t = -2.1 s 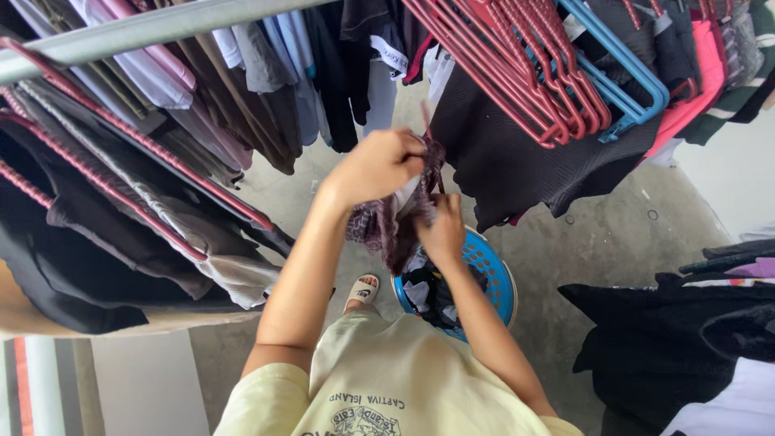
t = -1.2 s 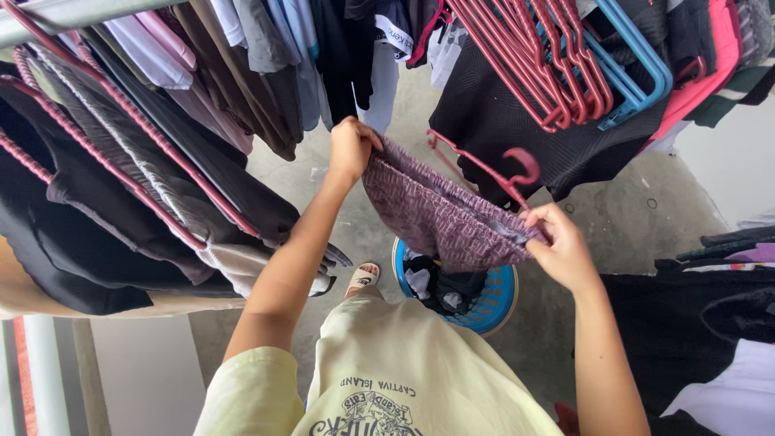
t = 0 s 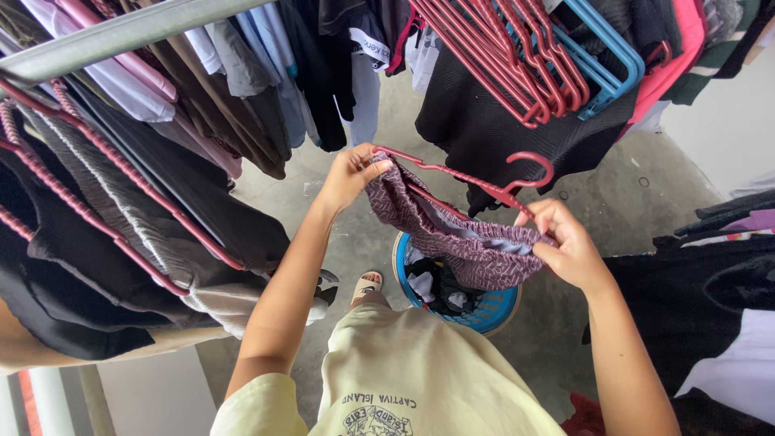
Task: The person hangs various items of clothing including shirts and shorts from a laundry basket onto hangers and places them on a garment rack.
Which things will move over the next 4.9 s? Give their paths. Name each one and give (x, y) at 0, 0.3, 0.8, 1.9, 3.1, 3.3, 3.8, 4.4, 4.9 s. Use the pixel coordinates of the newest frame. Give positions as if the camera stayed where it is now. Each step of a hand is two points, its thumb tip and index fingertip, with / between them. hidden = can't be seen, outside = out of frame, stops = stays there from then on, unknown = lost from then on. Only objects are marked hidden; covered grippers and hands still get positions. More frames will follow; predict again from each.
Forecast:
purple patterned shorts: (451, 240) (428, 221) (412, 212) (409, 210) (414, 182) (393, 195) (319, 214) (255, 218) (255, 218)
red plastic hanger: (472, 196) (436, 160) (443, 156) (446, 172) (439, 143) (369, 152) (270, 141) (200, 180) (200, 180)
left hand: (387, 165)/(387, 154) (326, 147)/(328, 136) (329, 154)/(331, 147) (335, 147)/(332, 135) (313, 89)/(306, 68) (256, 108)/(227, 89) (178, 167)/(135, 145) (271, 237)/(276, 235) (449, 227)/(452, 227)
right hand: (534, 251)/(537, 235) (560, 233)/(609, 193) (559, 219)/(609, 185) (550, 229)/(561, 203) (490, 154)/(458, 156) (405, 165)/(375, 164) (263, 155)/(243, 151) (188, 134)/(189, 134) (515, 269)/(509, 267)

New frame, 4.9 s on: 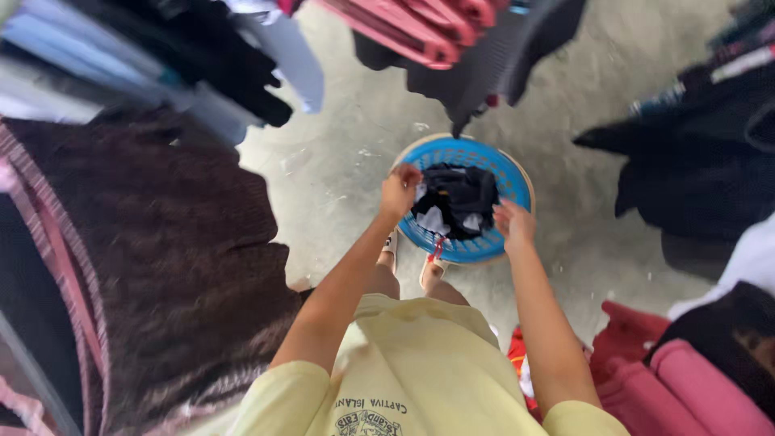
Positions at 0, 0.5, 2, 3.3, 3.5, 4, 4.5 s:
black shorts: (458, 194) (458, 194) (471, 204) (445, 236) (403, 210) (379, 217) (403, 208)
red plastic hanger: hidden hidden hidden hidden (344, 19) (342, 109) (464, 131)
left hand: (412, 179)/(416, 178) (419, 227)/(416, 225) (438, 211)/(444, 200) (460, 195)/(448, 172) (424, 182)/(413, 156) (383, 164)/(366, 148) (332, 228)/(319, 203)
right hand: (503, 199)/(497, 199) (475, 219)/(471, 219) (520, 203)/(509, 198) (409, 29)/(438, 7) outside (370, 171)/(383, 152) (439, 130)/(454, 135)

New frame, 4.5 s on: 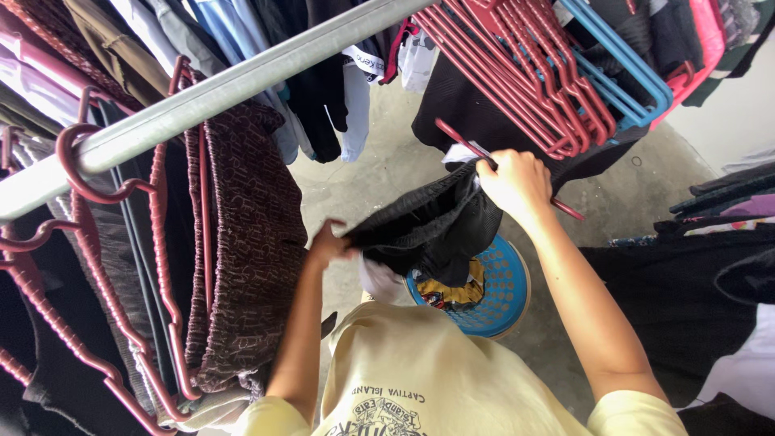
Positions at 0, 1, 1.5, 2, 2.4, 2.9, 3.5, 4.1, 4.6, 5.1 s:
black shorts: (426, 230) (440, 250) (436, 239) (441, 238) (432, 235) (430, 220) (402, 220) (395, 223) (348, 241) (246, 203)
red plastic hanger: (503, 166) (457, 193) (462, 195) (462, 196) (464, 196) (447, 171) (430, 173) (428, 216) (258, 229) (223, 217)
left hand: (351, 241)/(345, 217) (366, 157)/(357, 146) (355, 156)/(350, 147) (370, 166)/(366, 161) (366, 167)/(367, 153) (341, 168)/(339, 157) (321, 165)/(318, 156) (329, 167)/(325, 154) (187, 266)/(168, 229) (376, 250)/(383, 241)
right hand: (483, 160)/(492, 168) (513, 252)/(505, 237) (519, 254)/(513, 240) (522, 249)/(516, 238) (529, 244)/(540, 237) (545, 218)/(576, 187) (540, 218)/(572, 206) (481, 256)/(471, 245) (261, 221)/(263, 218) (322, 195)/(313, 168)

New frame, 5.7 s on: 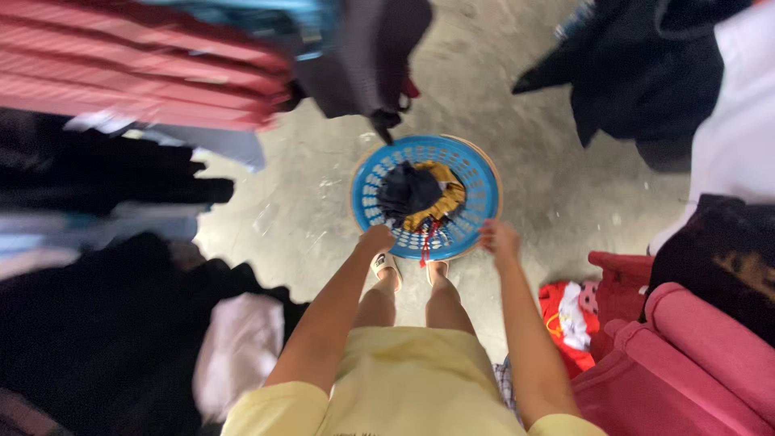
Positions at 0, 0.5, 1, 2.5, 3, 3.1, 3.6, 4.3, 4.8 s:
grey-purple shorts: (408, 190) (420, 186) (446, 202) (377, 291) (254, 319) (215, 335) (167, 285) (225, 328) (279, 330)
red plastic hanger: hidden hidden hidden hidden hidden hidden outside (152, 294) (197, 280)
left hand: (397, 235)/(394, 236) (412, 221)/(414, 218) (414, 197)/(408, 202) (238, 263)/(222, 238) (155, 304)/(90, 265) (99, 320)/(74, 326) (24, 352)/outside (62, 316)/(38, 290) (93, 286)/(83, 299)
right hand: (489, 218)/(483, 217) (446, 235)/(442, 233) (455, 237)/(457, 230) (446, 206)/(432, 223) (159, 268)/(163, 240) (9, 262)/outside (70, 193)/(74, 145) (277, 317)/(268, 298) (319, 316)/(316, 292)

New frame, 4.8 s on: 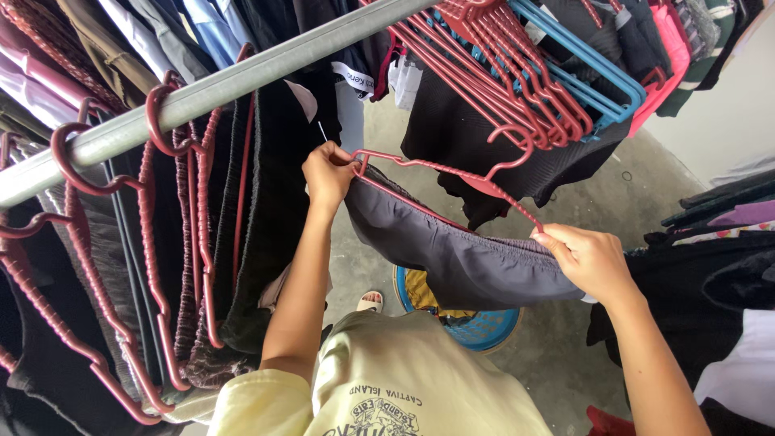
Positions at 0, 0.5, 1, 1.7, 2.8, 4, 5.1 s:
grey-purple shorts: (454, 252) (456, 233) (426, 230) (416, 230) (430, 254) (301, 232) (301, 232)
red plastic hanger: (460, 191) (474, 179) (441, 145) (446, 179) (447, 218) (272, 181) hidden
mustard yellow garment: (424, 294) (424, 294) (424, 294) (424, 294) (424, 294) hidden (440, 278)
left hand: (359, 161)/(348, 163) (369, 161)/(364, 160) (333, 158)/(333, 150) (336, 171)/(333, 161) (365, 190)/(342, 160) (479, 255)/(497, 242) (429, 290)/(423, 278)
right hand: (541, 240)/(541, 229) (550, 225)/(552, 219) (563, 250)/(564, 239) (561, 233)/(582, 227) (531, 270)/(524, 258) (472, 223)/(463, 210) (466, 323)/(467, 322)

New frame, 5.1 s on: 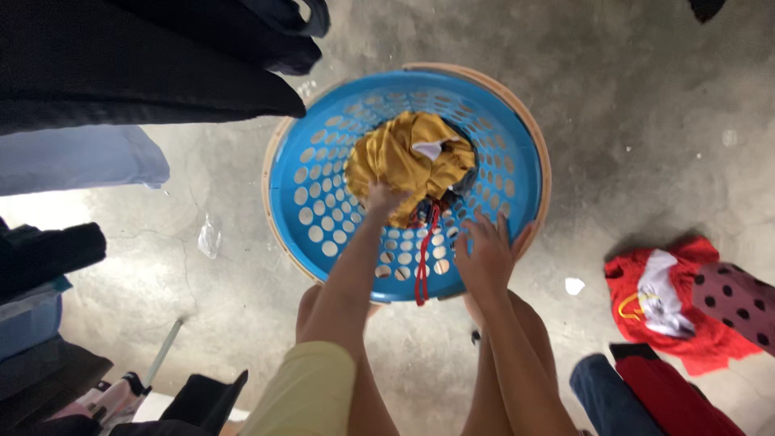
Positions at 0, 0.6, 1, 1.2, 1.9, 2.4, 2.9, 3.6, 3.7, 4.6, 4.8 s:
mustard yellow garment: (406, 163) (272, 243) (289, 223) (288, 212) (292, 218) (292, 212) (291, 208) (326, 191) (342, 197) (333, 187) (343, 198)
bundle of mixed clothes: (442, 202) (442, 202) (407, 167) (404, 166) (392, 183) (399, 176) (394, 188) (459, 197) (458, 197) (411, 194) (423, 192)
left hand: (404, 192)/(387, 182) (209, 278)/(195, 283) (262, 265)/(256, 270) (303, 271)/(269, 255) (314, 274)/(269, 264) (318, 266)/(275, 261) (319, 258)/(275, 253) (359, 225)/(357, 208) (384, 209)/(379, 206) (357, 232)/(349, 225) (387, 257)/(384, 235)
right hand: (461, 236)/(463, 228) (429, 212)/(431, 214) (384, 186)/(398, 162) (374, 232)/(386, 217) (361, 216)/(371, 206) (414, 180)/(431, 141) (380, 212)/(389, 182) (445, 265)/(459, 231) (440, 264)/(449, 232) (422, 183)/(449, 169) (404, 178)/(423, 166)

